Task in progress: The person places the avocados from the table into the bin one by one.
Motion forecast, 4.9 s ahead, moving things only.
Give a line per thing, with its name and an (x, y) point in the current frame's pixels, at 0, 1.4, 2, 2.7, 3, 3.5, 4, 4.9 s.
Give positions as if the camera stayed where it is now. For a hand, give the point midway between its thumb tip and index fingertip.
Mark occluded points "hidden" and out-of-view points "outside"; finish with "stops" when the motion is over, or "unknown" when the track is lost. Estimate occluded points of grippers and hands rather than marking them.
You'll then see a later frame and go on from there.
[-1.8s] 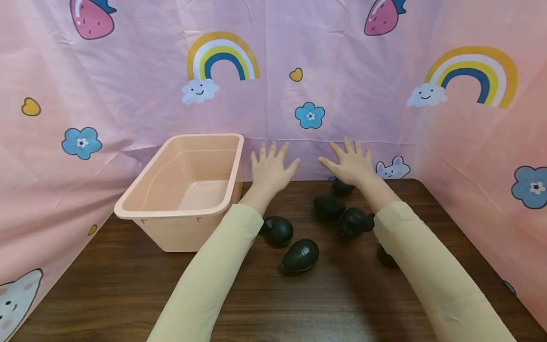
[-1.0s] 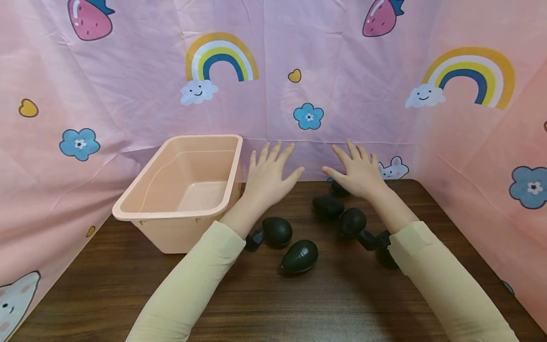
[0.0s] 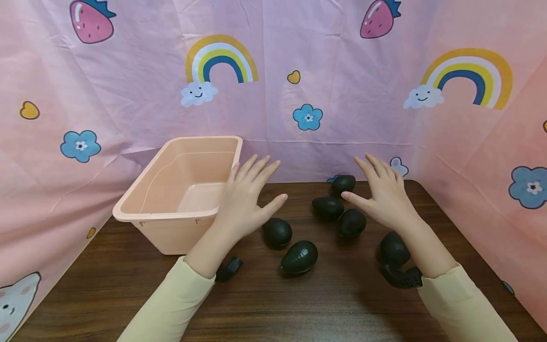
left hand: (275, 179) (226, 204) (205, 211) (183, 214) (182, 214) (179, 215) (180, 214) (183, 219)
right hand: (339, 175) (373, 215) (387, 224) (389, 235) (389, 238) (390, 243) (390, 246) (385, 247)

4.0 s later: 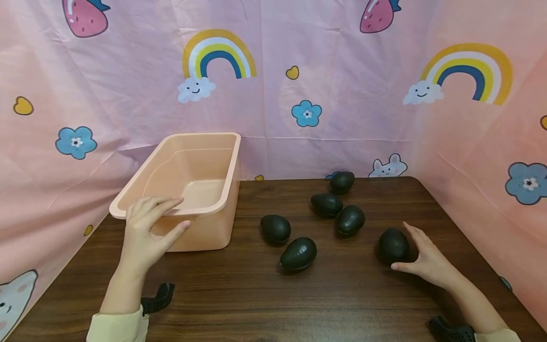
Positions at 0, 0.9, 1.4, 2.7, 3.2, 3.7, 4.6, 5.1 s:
dark green avocado: (393, 246) (393, 246) (394, 246) (394, 242) (393, 238) (393, 227) (380, 208) (370, 199)
right hand: (388, 242) (383, 244) (381, 243) (382, 239) (380, 236) (381, 226) (368, 206) (357, 199)

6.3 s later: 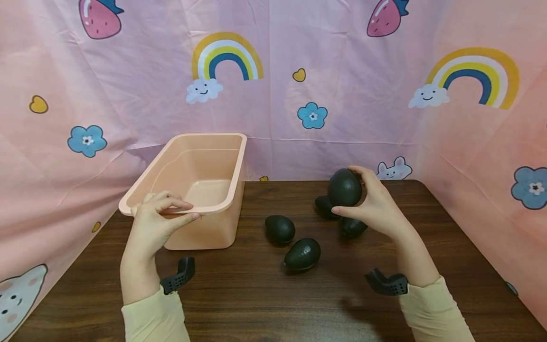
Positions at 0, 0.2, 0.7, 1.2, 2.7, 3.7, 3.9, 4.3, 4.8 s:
dark green avocado: (344, 188) (338, 187) (317, 182) (299, 181) (264, 176) (242, 171) (238, 171) (231, 173) (225, 175)
right hand: (332, 188) (324, 187) (303, 182) (286, 180) (252, 176) (230, 171) (227, 171) (220, 171) (213, 175)

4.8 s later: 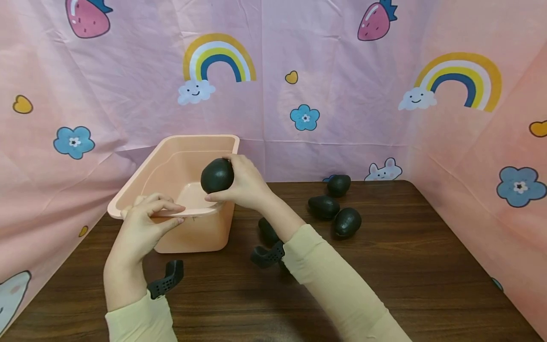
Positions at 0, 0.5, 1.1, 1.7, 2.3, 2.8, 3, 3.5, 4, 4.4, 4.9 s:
dark green avocado: (217, 177) (213, 178) (210, 178) (184, 188) stops

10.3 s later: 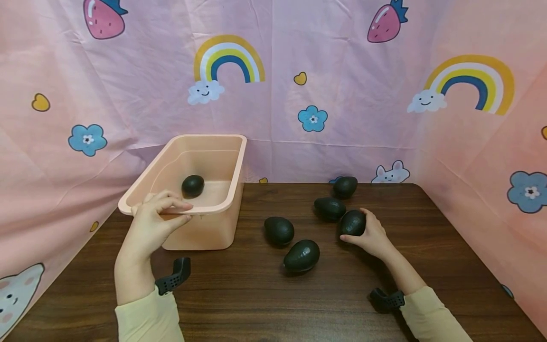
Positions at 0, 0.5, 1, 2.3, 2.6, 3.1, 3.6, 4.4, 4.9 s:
dark green avocado: (352, 224) (353, 224) (355, 223) (357, 214) (355, 210) (352, 201) (353, 198) (348, 194) (340, 186)
right hand: (343, 221) (343, 222) (345, 220) (345, 211) (344, 206) (339, 198) (341, 196) (336, 192) (326, 185)

